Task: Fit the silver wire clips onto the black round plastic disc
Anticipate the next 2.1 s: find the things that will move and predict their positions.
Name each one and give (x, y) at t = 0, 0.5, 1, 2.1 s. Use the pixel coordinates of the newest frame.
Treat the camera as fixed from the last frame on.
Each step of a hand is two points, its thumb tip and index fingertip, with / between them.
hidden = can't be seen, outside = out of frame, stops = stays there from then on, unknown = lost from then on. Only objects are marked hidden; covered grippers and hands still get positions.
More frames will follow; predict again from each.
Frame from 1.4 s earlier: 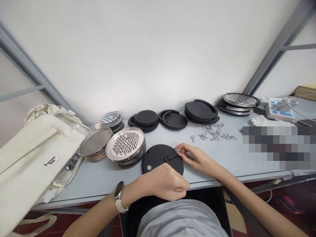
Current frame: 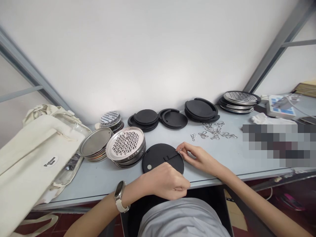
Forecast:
left hand: (179, 187)/(173, 188) (179, 182)/(176, 182) (169, 188)/(176, 171) (166, 189)/(175, 173)

